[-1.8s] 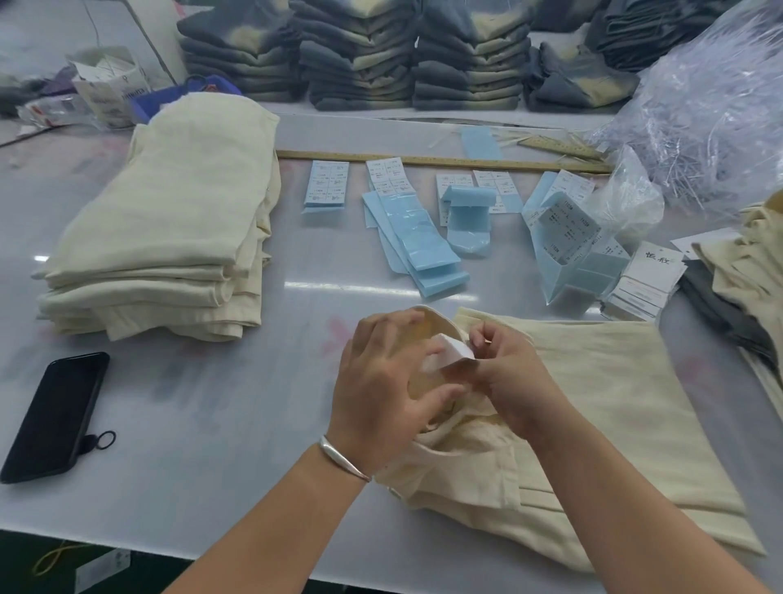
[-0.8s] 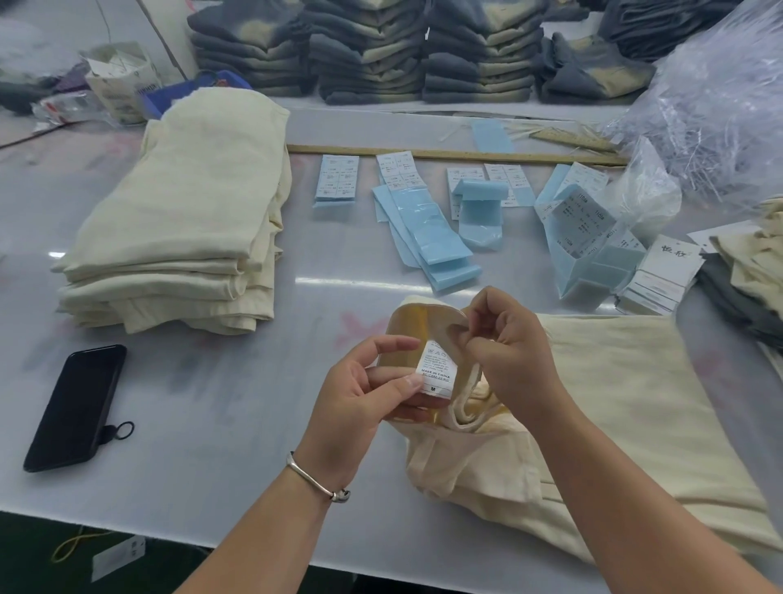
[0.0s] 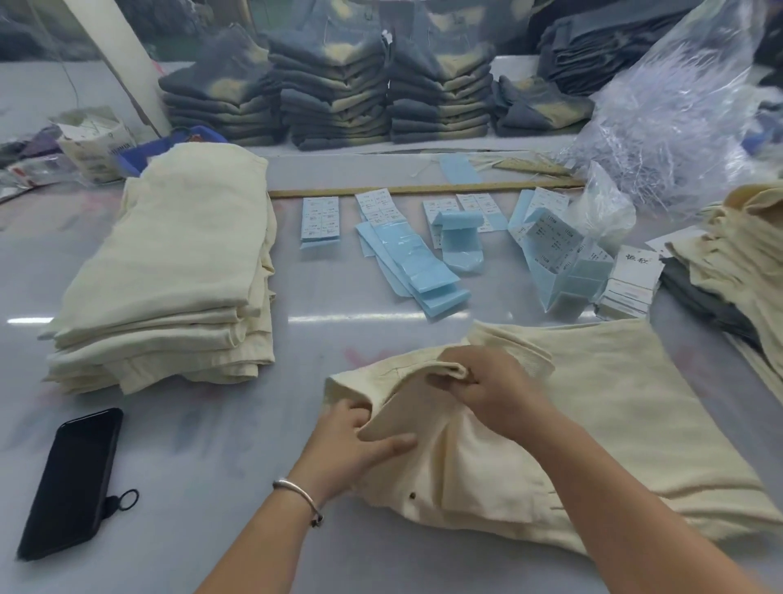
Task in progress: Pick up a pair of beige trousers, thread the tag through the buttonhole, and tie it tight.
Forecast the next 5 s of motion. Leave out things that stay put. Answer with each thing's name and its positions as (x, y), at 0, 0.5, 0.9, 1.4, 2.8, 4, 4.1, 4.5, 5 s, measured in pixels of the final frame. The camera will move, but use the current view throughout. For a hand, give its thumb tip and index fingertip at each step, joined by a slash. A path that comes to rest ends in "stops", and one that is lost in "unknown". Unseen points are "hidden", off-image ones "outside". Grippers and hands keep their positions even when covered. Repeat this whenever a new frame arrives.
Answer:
beige trousers: (557, 429) (534, 438) (507, 427) (488, 410) (472, 400) stops
long blue sticker backing strip: (409, 255) (409, 255) (409, 255) (409, 255) (411, 286) (425, 286) stops
small white size sticker: hidden hidden hidden hidden (388, 220) (407, 236) stops
left hand: (418, 437)/(376, 449) (342, 426)/(321, 394) (324, 375)/(329, 353) (434, 292)/(435, 261) (398, 248)/(383, 240) (405, 224)/(411, 215) stops
right hand: (430, 374)/(447, 385) (466, 365)/(481, 324) (516, 354)/(520, 333) (512, 335)/(510, 356) (421, 290)/(418, 274) (413, 217)/(405, 224) (408, 223)/(404, 225) (404, 221)/(408, 225) (409, 229)/(409, 230)

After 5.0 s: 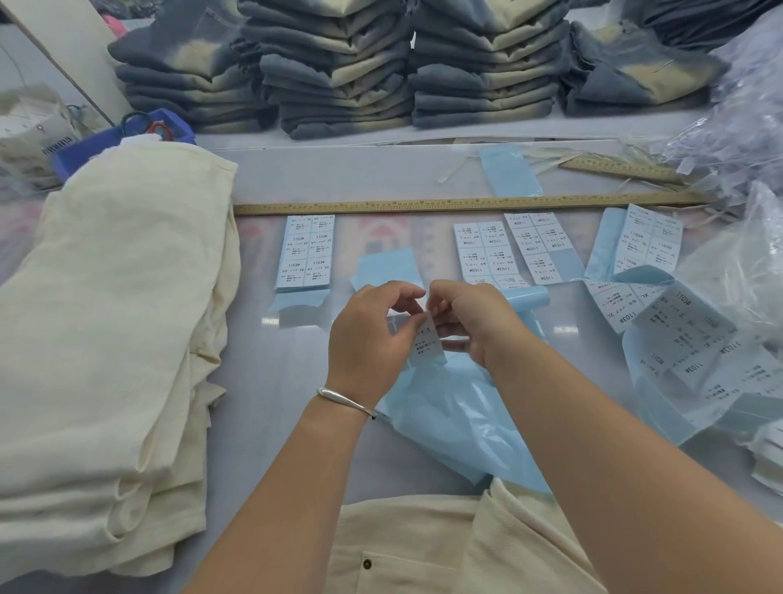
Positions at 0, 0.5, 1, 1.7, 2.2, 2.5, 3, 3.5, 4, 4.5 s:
long blue sticker backing strip: (450, 392) (445, 387) (441, 368) stops
small white size sticker: (416, 331) (405, 324) (388, 347) outside outside outside outside outside outside outside
left hand: (419, 311)/(421, 291) (398, 301)/(405, 285) (358, 328)/(360, 301) (697, 577)/(749, 546) outside outside outside outside outside outside
right hand: (429, 308)/(427, 314) (416, 297)/(415, 303) (441, 272)/(437, 262) outside (777, 375)/outside (776, 372)/outside outside outside outside outside

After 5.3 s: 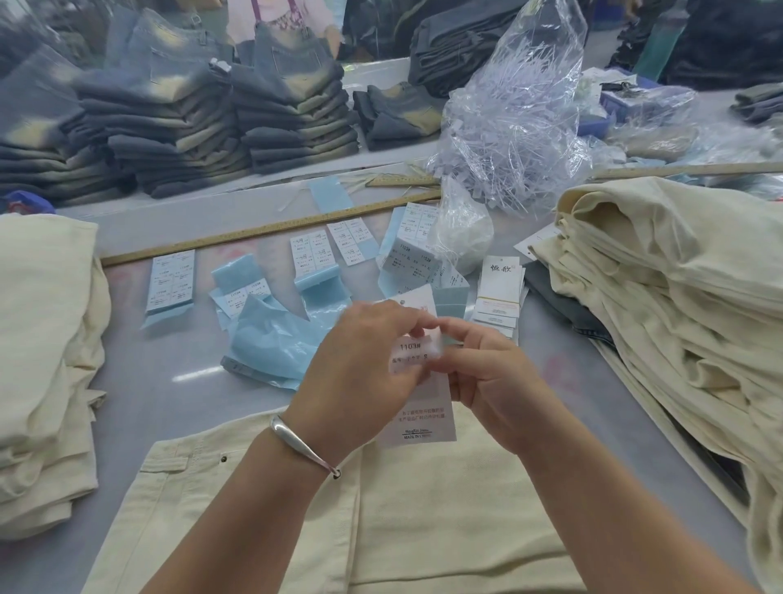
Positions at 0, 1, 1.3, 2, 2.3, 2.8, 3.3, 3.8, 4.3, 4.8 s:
small white size sticker: (412, 367) (436, 379) (432, 382) (434, 373) (420, 368) (418, 371) (418, 378) (405, 375) (373, 443) (302, 528)
white printed hang tag: (414, 367) (432, 366) (431, 379) (431, 372) (417, 369) (416, 371) (415, 378) (404, 376) (374, 435) (303, 520)
white tag string: hidden hidden hidden hidden hidden (452, 243) (447, 271) (458, 244) (407, 287) (418, 395)
left hand: (428, 360)/(439, 317) (432, 327)/(439, 337) (423, 338)/(432, 351) (430, 324)/(437, 342) (416, 319)/(422, 340) (414, 319)/(420, 339) (414, 324)/(421, 345) (400, 322)/(408, 340) (382, 359)/(404, 363) (345, 435)/(346, 456)
right hand: (426, 361)/(401, 330) (428, 334)/(423, 348) (434, 385)/(423, 372) (451, 231)/(452, 234) (443, 246)/(447, 253) (452, 229)/(454, 237) (435, 254)/(442, 255) (459, 209)/(468, 214) (395, 290)/(409, 305) (424, 427)/(391, 369)

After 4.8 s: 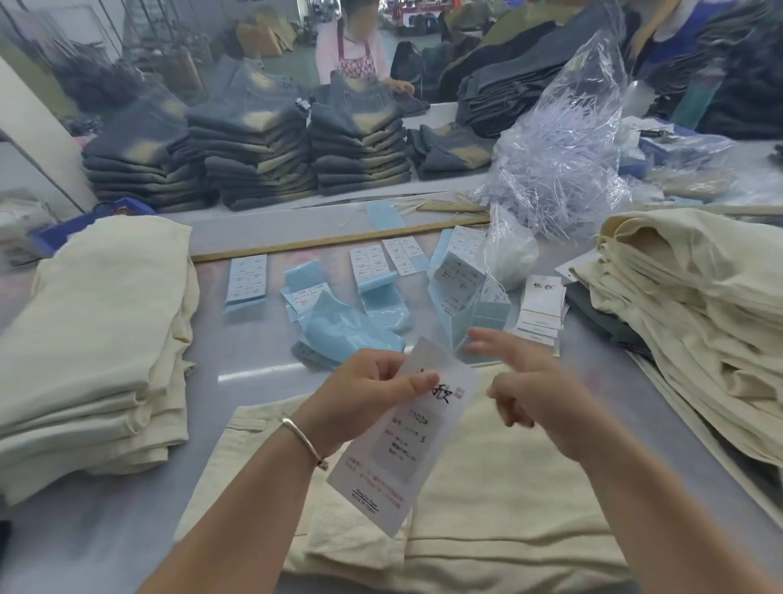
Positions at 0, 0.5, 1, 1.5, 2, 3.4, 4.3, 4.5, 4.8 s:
small white size sticker: (404, 441) (369, 446) (410, 464) (400, 474) (312, 516) (227, 553) (221, 555) hidden hidden
white printed hang tag: (404, 436) (366, 441) (406, 461) (395, 471) (311, 511) (226, 545) (221, 552) (221, 546) (242, 451)
white tag string: (485, 365) (425, 391) (399, 380) (414, 403) (305, 417) (220, 441) (231, 459) (237, 458) (260, 443)
left hand: (441, 373)/(437, 394) (388, 377)/(389, 401) (411, 386)/(414, 387) (400, 395)/(403, 395) (311, 428)/(319, 430) (221, 458)/(238, 452) (224, 451)/(226, 467) (232, 465)/(220, 475) (199, 430)/(194, 441)
right hand: (489, 391)/(462, 343) (419, 396)/(424, 403) (413, 371)/(411, 363) (398, 417)/(410, 408) (305, 424)/(314, 437) (227, 438)/(222, 444) (235, 453)/(231, 463) (233, 460)/(237, 469) (299, 460)/(302, 454)

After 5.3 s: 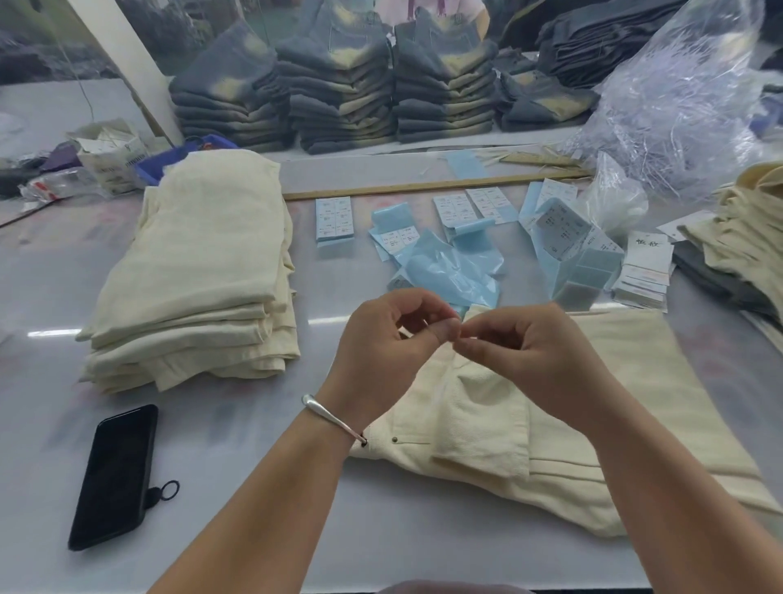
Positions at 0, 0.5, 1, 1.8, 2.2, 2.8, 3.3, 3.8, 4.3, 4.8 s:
beige trousers: (551, 414) (551, 414) (551, 414) (504, 394) (501, 394) (500, 391) stops
small white size sticker: hidden hidden hidden (376, 333) (371, 327) (386, 333) (385, 339) (385, 339) (385, 339) (386, 358)
white printed hang tag: (393, 352) (386, 351) (381, 350) (376, 333) (373, 327) (385, 334) (385, 341) (385, 341) (385, 341) (388, 358)
white tag string: (455, 339) (434, 336) (400, 340) (365, 343) (363, 343) (370, 354) (378, 351) (392, 350) (385, 358) (390, 358)
left hand: (459, 326)/(458, 326) (417, 318)/(420, 318) (330, 379)/(337, 373) (348, 336)/(353, 336) (352, 340)/(356, 339) (372, 362)/(366, 347) (359, 365)/(357, 351) (349, 351)/(349, 354) (360, 348)/(352, 352) (373, 362)/(379, 350)
right hand: (445, 344)/(443, 337) (426, 333)/(431, 333) (379, 324)/(382, 330) (372, 340)/(364, 344) (373, 342)/(362, 345) (371, 352)/(364, 351) (384, 334)/(377, 336) (413, 315)/(407, 310) (391, 346)/(407, 354) (411, 354)/(396, 352)

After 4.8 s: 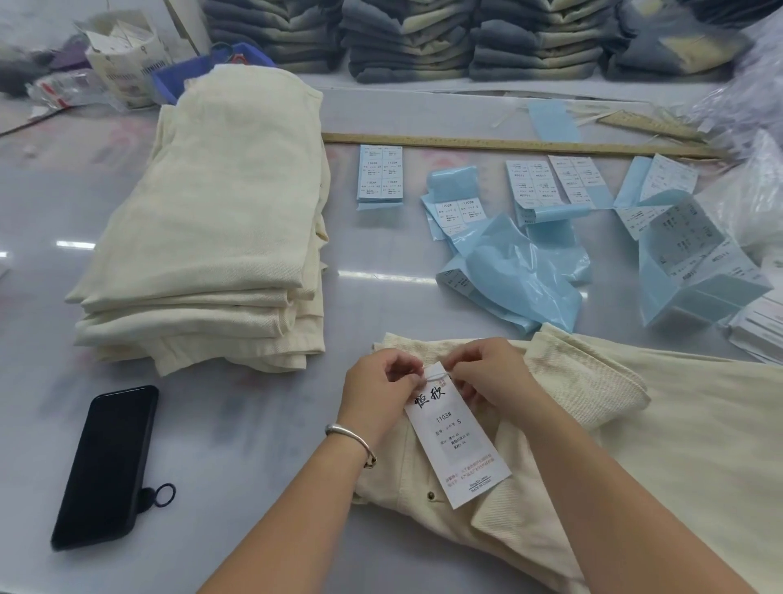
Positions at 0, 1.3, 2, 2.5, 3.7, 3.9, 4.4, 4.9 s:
beige trousers: (581, 459) (581, 459) (581, 459) (581, 459) (587, 470) (596, 473) (629, 529) (692, 537)
left hand: (413, 379)/(423, 370) (419, 373)/(422, 374) (421, 368)/(425, 369) (421, 367)/(426, 370) (406, 375)/(384, 351) (396, 400)/(348, 379) (379, 381)/(405, 422) (472, 551)/(474, 519)
right hand: (460, 377)/(443, 373) (435, 370)/(429, 364) (433, 377)/(434, 361) (433, 377)/(436, 360) (473, 353)/(481, 334) (599, 381)/(634, 410) (436, 471)/(425, 443) outside

